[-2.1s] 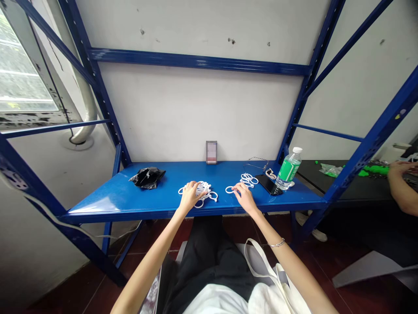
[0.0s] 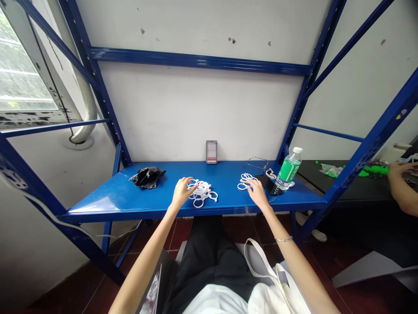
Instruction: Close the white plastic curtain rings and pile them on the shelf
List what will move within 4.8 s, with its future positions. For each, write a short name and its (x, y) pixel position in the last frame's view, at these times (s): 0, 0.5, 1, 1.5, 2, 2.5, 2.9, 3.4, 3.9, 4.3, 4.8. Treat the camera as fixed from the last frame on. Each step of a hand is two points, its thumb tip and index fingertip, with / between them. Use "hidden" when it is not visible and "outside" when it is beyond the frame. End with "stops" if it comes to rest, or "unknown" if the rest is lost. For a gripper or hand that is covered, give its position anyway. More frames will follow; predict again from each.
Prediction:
white plastic curtain ring: (242, 187) (239, 187) (225, 188) (220, 197) (208, 184) (214, 187) (219, 192) (220, 196) (219, 199) (248, 179) hidden
white plastic curtain ring: (242, 186) (240, 187) (226, 187) (223, 192) (231, 184) (239, 191) hidden hidden hidden (239, 192) (236, 191)
left hand: (199, 184)/(195, 179) (196, 185)/(193, 183) (217, 192)/(217, 182) (222, 194)/(221, 200) (208, 182)/(207, 186) (214, 185)/(212, 189) (220, 190)/(216, 195) (225, 202)/(225, 191) (224, 203)/(223, 196) (198, 184)/(194, 179) (195, 185)/(189, 182)
right hand: (247, 184)/(243, 182) (240, 188)/(240, 191) (233, 188)/(230, 190) (229, 192)/(228, 194) (237, 186)/(235, 188) (236, 190)/(235, 189) (226, 197)/(224, 192) (228, 195)/(226, 196) (226, 196)/(225, 200) (249, 186)/(242, 182) (243, 190)/(238, 190)

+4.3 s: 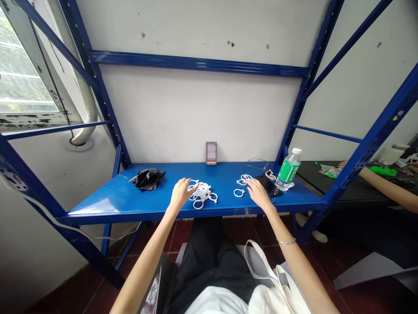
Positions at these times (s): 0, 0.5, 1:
white plastic curtain ring: (238, 193) (236, 192) (221, 193)
left hand: (198, 185)/(194, 180) (194, 187)/(189, 184) (224, 203)/(223, 184)
right hand: (248, 187)/(241, 183) (243, 191)/(238, 191) (230, 195)/(224, 189)

